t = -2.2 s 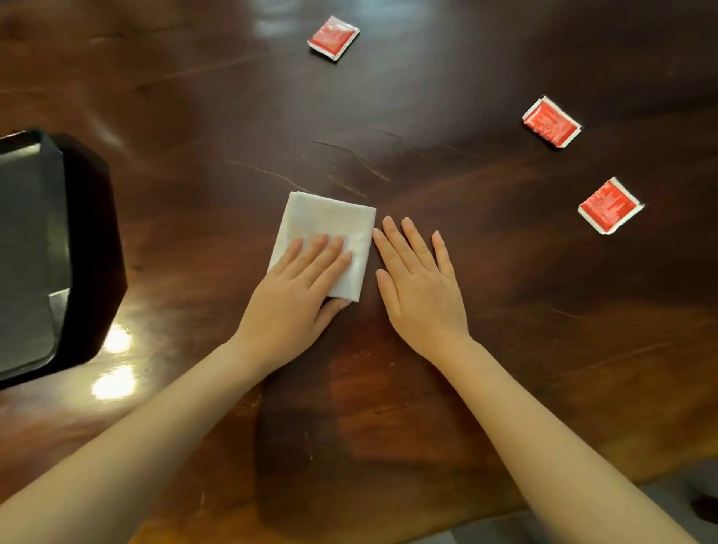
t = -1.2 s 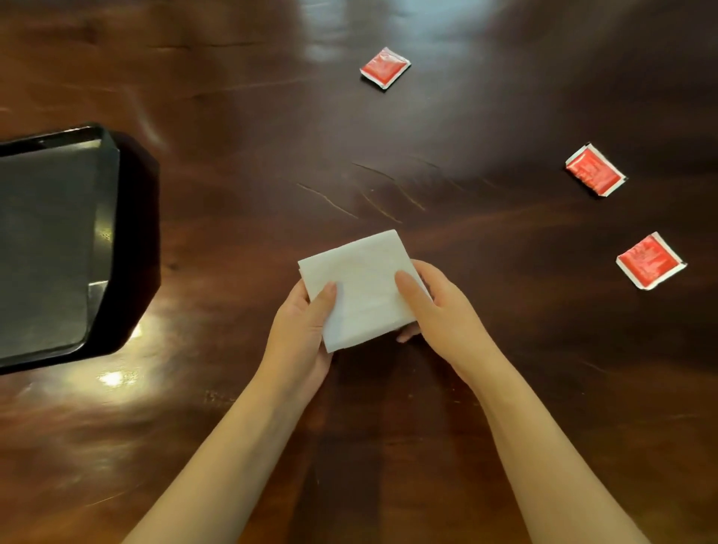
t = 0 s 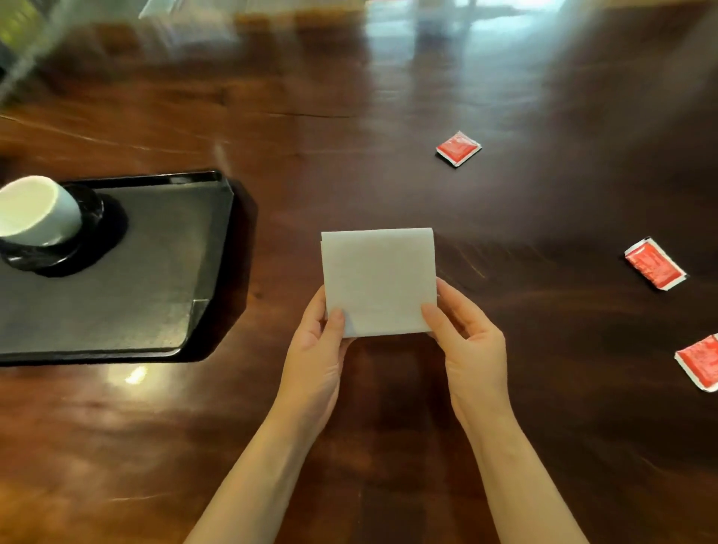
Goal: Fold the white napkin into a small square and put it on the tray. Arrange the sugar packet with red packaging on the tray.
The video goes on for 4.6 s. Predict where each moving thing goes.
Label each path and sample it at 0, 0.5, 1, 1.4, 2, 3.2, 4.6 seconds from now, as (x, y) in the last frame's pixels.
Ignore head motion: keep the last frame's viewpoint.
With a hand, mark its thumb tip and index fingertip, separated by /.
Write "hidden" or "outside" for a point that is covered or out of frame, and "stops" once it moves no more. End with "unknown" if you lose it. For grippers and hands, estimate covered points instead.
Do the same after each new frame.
folded white napkin: (379, 282) (200, 249) (125, 300) (104, 324) (119, 318) (89, 318) hidden
red sugar packet: (702, 361) hidden hidden hidden hidden hidden outside
left hand: (345, 301)/(345, 272) (107, 261)/(102, 246) (23, 308)/(12, 284) outside (25, 326)/(20, 305) outside (611, 328)/(601, 299)
right hand: (423, 303)/(434, 277) (184, 247)/(190, 220) (92, 298)/(111, 277) (65, 318)/(89, 290) (71, 314)/(90, 289) (34, 313)/(58, 292) (699, 364)/(715, 347)

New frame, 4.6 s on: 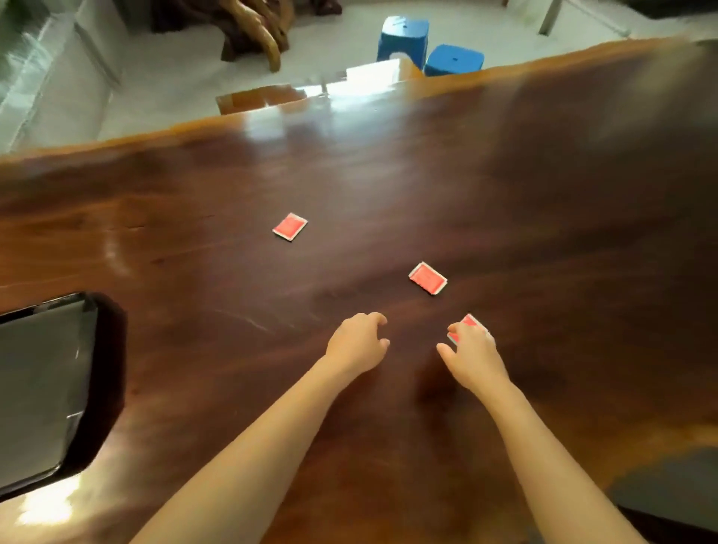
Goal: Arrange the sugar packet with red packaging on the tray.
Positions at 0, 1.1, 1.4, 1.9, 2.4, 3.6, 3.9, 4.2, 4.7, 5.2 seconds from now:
red sugar packet: (289, 227) (289, 227) (289, 227) (289, 227) (284, 229) (185, 356) (98, 372) outside outside outside
red sugar packet: (427, 278) (393, 287) (328, 290) (218, 291) (176, 305) (112, 381) (25, 448) outside outside outside
red sugar packet: (469, 330) (431, 305) (352, 290) (235, 299) (196, 312) (119, 381) (5, 430) outside outside outside
left hand: (386, 335)/(383, 316) (385, 287)/(389, 283) (325, 288)/(339, 283) (231, 299)/(237, 293) (190, 315)/(197, 308) (142, 385)/(154, 353) (60, 407)/(99, 386) outside/(64, 388) outside outside
right hand: (440, 341)/(452, 326) (432, 300)/(427, 301) (352, 287)/(360, 279) (255, 284)/(256, 283) (279, 235)/(293, 228) (206, 343)/(200, 330) (130, 363)/(110, 345) (28, 410)/(1, 407) outside outside

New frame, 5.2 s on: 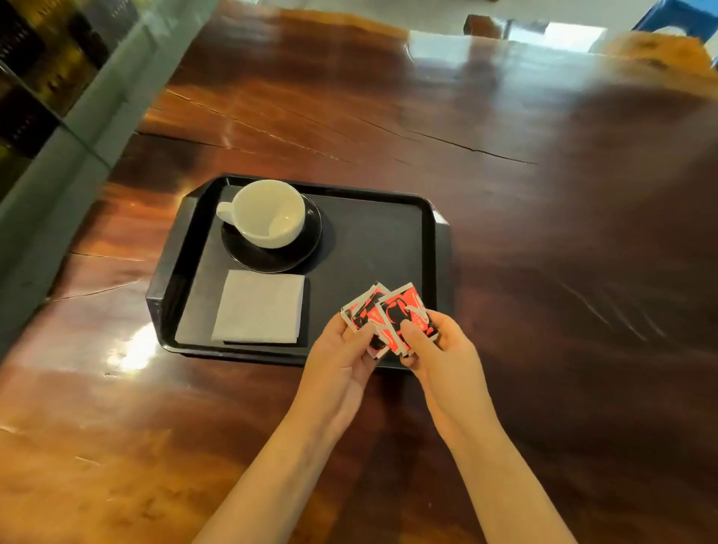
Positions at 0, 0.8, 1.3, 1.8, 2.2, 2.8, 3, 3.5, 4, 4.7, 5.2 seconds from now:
red sugar packet: (408, 316) (413, 317) (410, 309) (418, 270) (384, 259) (369, 234) (370, 240) (373, 247) (372, 241) (373, 239) (370, 245)
red sugar packet: (371, 321) (366, 311) (369, 317) (380, 294) (378, 300) (367, 286) (372, 291) (370, 299) (373, 300) (372, 308) (372, 307)
red sugar packet: (360, 304) (397, 288) (396, 325) (397, 263) (371, 269) (371, 266) (371, 266) (371, 273) stops
left hand: (375, 323)/(379, 299) (391, 309)/(376, 289) (379, 293)/(388, 287) (369, 292)/(373, 275) (368, 297)/(365, 290) (362, 291)/(348, 270) (365, 290)/(355, 269) (365, 292)/(350, 272) (390, 325)/(384, 293) (382, 327)/(377, 300) (380, 325)/(376, 298)
right hand: (401, 322)/(405, 309) (408, 319)/(405, 316) (406, 307)/(383, 286) (416, 269)/(418, 259) (381, 257)/(379, 243) (367, 233)/(361, 219) (366, 239)/(361, 222) (371, 250)/(369, 226) (373, 244)/(374, 223) (369, 275)/(369, 237) (371, 274)/(369, 244)

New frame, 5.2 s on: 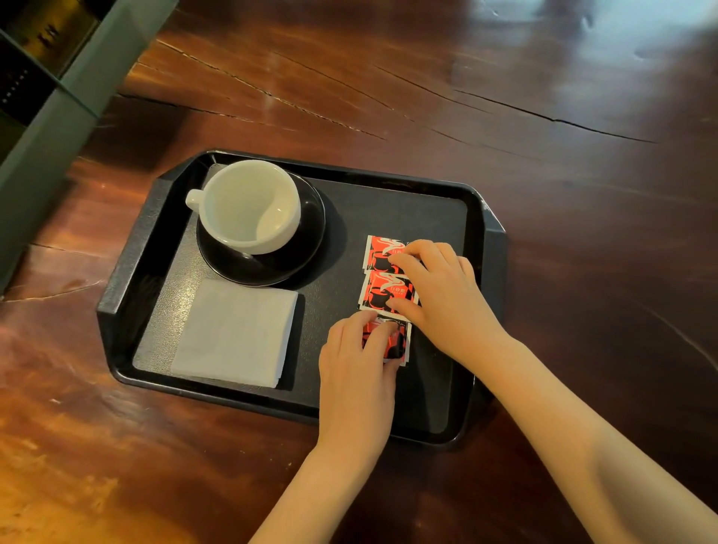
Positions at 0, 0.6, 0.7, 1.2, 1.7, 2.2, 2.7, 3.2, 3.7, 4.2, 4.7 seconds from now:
left hand: (394, 366)/(390, 328) (400, 355)/(396, 313) (402, 353)/(399, 309) (405, 347)/(395, 298) (386, 351)/(366, 292) (376, 266)/(369, 234) (372, 266)/(366, 230) (367, 309)/(352, 268) (373, 313)/(361, 269) (357, 330)/(344, 288) (352, 334)/(352, 292)
right hand: (387, 295)/(387, 252) (403, 272)/(396, 240) (403, 275)/(397, 242) (406, 283)/(411, 242) (409, 313)/(418, 278) (424, 273)/(432, 245) (423, 273)/(426, 245) (424, 294)/(430, 263) (388, 330)/(410, 292) (386, 341)/(414, 301) (392, 339)/(415, 304)

